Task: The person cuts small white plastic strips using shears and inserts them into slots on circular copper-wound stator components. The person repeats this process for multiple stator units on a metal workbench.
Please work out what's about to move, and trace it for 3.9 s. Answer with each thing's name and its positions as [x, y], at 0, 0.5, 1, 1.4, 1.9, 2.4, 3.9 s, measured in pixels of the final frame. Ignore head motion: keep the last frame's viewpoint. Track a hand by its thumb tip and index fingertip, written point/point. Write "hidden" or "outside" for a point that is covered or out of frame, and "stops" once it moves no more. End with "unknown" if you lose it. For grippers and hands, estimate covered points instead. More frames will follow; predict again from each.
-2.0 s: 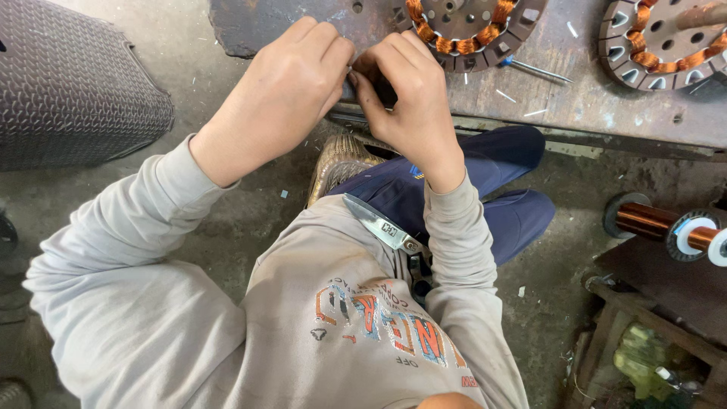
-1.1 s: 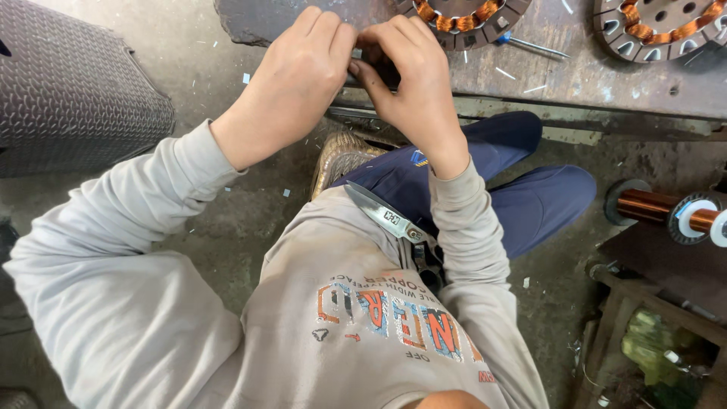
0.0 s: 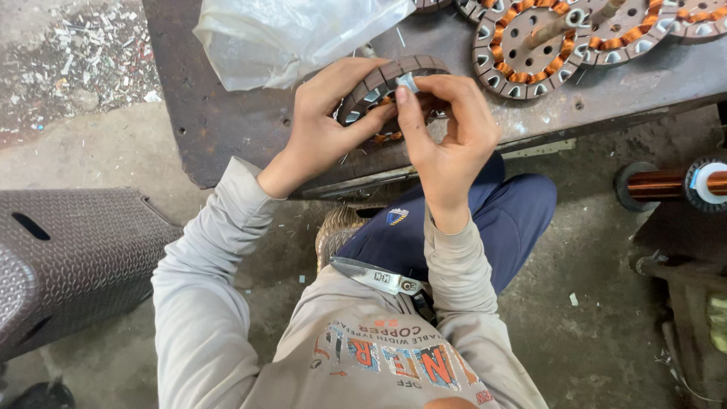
copper-wound stator with shaft: [393, 98] [406, 107] [398, 109] [395, 114] [392, 126] [399, 147] [383, 95]
small white plastic strip: [406, 83] [421, 110] [418, 115] [410, 120] [405, 137] [406, 146] hidden
left hand: [386, 109]/[381, 62] [400, 127]/[403, 83] [401, 136]/[399, 86] [403, 136]/[390, 93] [400, 142]/[392, 107] [402, 172]/[392, 139] [380, 92]/[373, 49]
right hand: [404, 88]/[419, 82] [416, 118]/[431, 104] [411, 130]/[452, 91] [406, 122]/[427, 94] [405, 129]/[428, 112] [407, 162]/[428, 143] [405, 121]/[447, 70]

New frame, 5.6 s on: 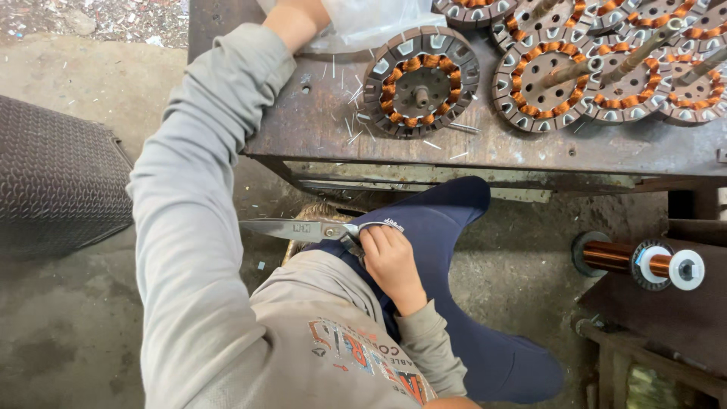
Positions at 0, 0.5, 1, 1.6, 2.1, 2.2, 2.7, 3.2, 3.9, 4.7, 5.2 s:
large metal shears: [326, 231] [344, 220] [341, 199] [345, 187] [341, 186] [341, 186] [345, 179] [328, 194] stops
small white plastic strip: hidden hidden [247, 98] [314, 148] [311, 140] [308, 143] [297, 119] [305, 117] [321, 115] [325, 122] [325, 124]
left hand: [321, 14]/[319, 13] [268, 38]/[266, 35] [247, 102]/[243, 87] [317, 155]/[315, 138] [309, 152]/[307, 136] [309, 147]/[305, 138] [296, 128]/[287, 105] [308, 126]/[298, 112] [322, 119]/[319, 99] [322, 125]/[320, 111] [321, 128]/[319, 114]
right hand: [369, 250]/[362, 232] [370, 227]/[370, 213] [326, 227]/[348, 213] [323, 229]/[353, 207] [324, 229]/[349, 204] [325, 231]/[348, 205] [340, 227]/[347, 205] [302, 227]/[306, 216] [300, 228]/[319, 230] [293, 224]/[317, 227] [304, 225]/[322, 228]

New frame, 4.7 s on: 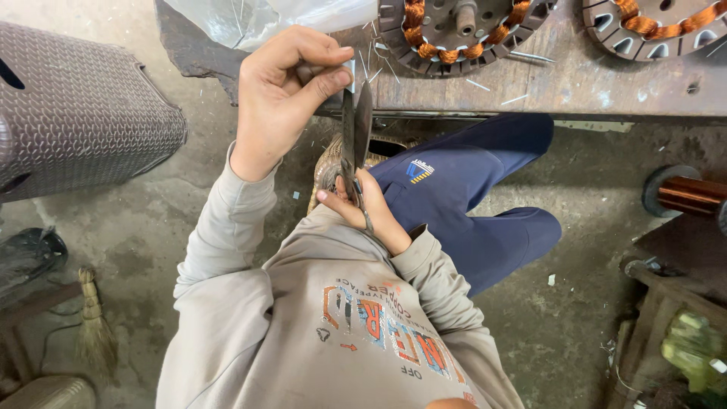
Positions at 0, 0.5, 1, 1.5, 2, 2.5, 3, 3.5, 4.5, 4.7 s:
small white plastic strip: [349, 75] [348, 79] [350, 75] [338, 78] [339, 71] [357, 68] [363, 62] [368, 78] stops
left hand: [345, 79]/[342, 60] [343, 84]/[340, 66] [344, 82]/[341, 64] [337, 80]/[332, 48] [343, 92]/[331, 56] [355, 84]/[353, 55] [368, 68]/[355, 52] [360, 85]/[360, 60] [363, 87]/[367, 61] [364, 91]/[365, 64]
right hand: [313, 189]/[341, 192] [325, 188]/[346, 192] [320, 190]/[340, 192] [323, 185]/[343, 193] [321, 191]/[336, 185] [320, 194]/[342, 193] [325, 198]/[346, 194] [326, 195]/[348, 193] [327, 189]/[352, 195] [328, 188]/[353, 194]

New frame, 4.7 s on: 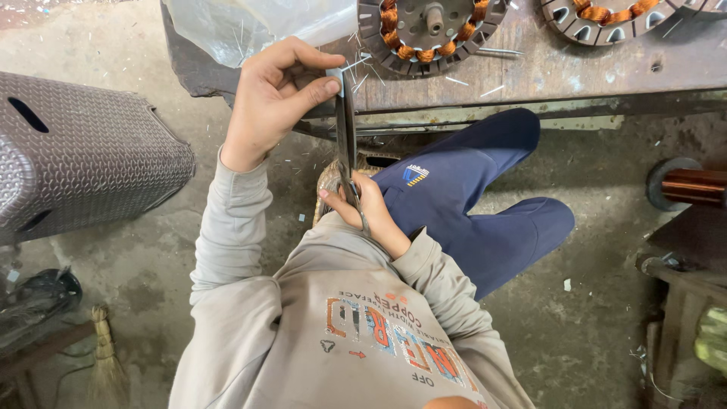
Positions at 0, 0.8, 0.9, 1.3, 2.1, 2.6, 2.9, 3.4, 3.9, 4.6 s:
large metal shears: [346, 161] [349, 167] [349, 167] [350, 167] [353, 165] [352, 166] [361, 169] [423, 279] [396, 255] [396, 255]
small white plastic strip: [335, 81] [336, 83] [333, 83] [331, 86] [335, 90] [331, 88] [318, 43] [325, 108] [342, 127] [359, 136]
left hand: [333, 87]/[332, 63] [327, 86]/[336, 66] [326, 84]/[336, 63] [326, 84]/[332, 68] [332, 91]/[339, 64] [331, 89]/[335, 61] [317, 45]/[316, 20] [325, 119]/[314, 96] [333, 141]/[330, 118] [352, 140]/[347, 135]
right hand: [318, 192]/[343, 196] [317, 195]/[339, 196] [317, 196]/[339, 196] [324, 196]/[344, 200] [327, 192]/[344, 195] [330, 190]/[345, 196] [337, 204]/[356, 204] [444, 311]/[451, 294] [355, 146]/[361, 131] [367, 135]/[367, 124]

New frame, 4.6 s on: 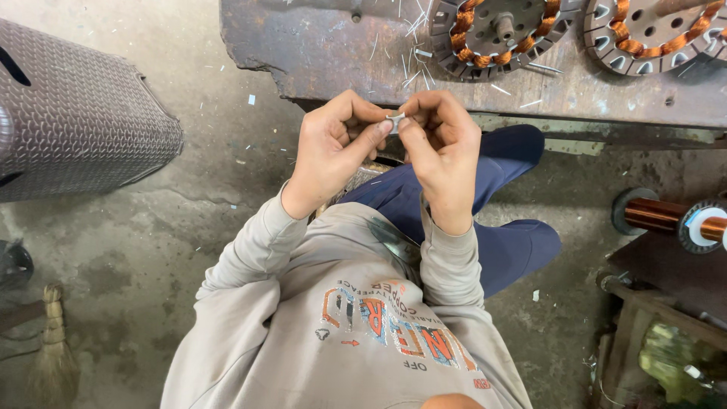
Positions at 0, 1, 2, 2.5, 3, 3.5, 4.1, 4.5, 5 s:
small white plastic strip: [395, 122] [395, 129] [361, 96] [357, 83] [359, 81] hidden hidden hidden [360, 75]
left hand: [386, 126]/[382, 120] [386, 131]/[375, 128] [356, 104]/[349, 86] [349, 88]/[341, 74] [350, 85]/[344, 74] [348, 84]/[344, 74] [340, 82]/[340, 73] [335, 86]/[342, 67] [348, 78]/[349, 67]
right hand: [405, 121]/[406, 111] [401, 118]/[403, 111] [370, 106]/[374, 85] [364, 90]/[366, 76] [362, 94]/[366, 71] [361, 84]/[367, 74] [359, 83]/[366, 75] [361, 86]/[369, 80] [359, 88]/[367, 66]

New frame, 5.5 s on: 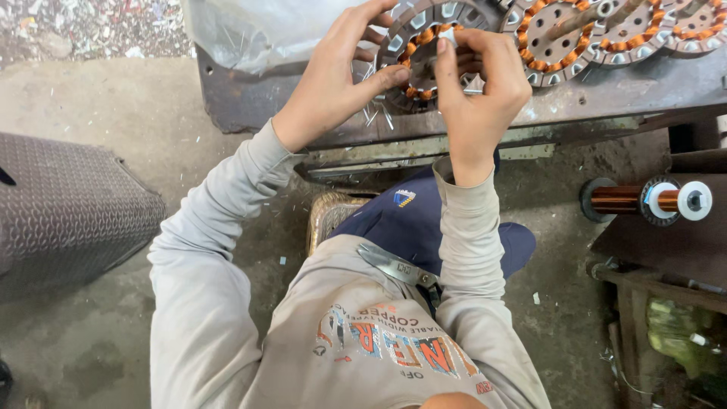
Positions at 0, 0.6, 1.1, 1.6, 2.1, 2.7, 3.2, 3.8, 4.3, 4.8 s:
copper-wound stator with shaft: [432, 55] [442, 46] [462, 61] [465, 66] [459, 71] [450, 82] [449, 93] [449, 96] [449, 95] [455, 67]
small white plastic strip: [446, 36] [475, 32] [489, 56] [495, 66] [482, 77] hidden hidden hidden hidden [470, 72]
left hand: [403, 72]/[391, 3] [451, 56]/outside [464, 74]/[486, 29] [464, 87]/[485, 32] [463, 89]/[476, 44] [459, 96]/[469, 53] [459, 109]/[470, 65] [448, 125]/[464, 79] [447, 123]/[461, 79] [454, 76]/[464, 34]
right hand: [447, 41]/[457, 39] [479, 35]/[488, 35] [489, 61]/[504, 57] [485, 64]/[522, 53] [482, 83]/[505, 57] [476, 85]/[498, 61] [473, 103]/[502, 63] [469, 104]/[495, 67] [471, 101]/[493, 69] [479, 75]/[505, 47]

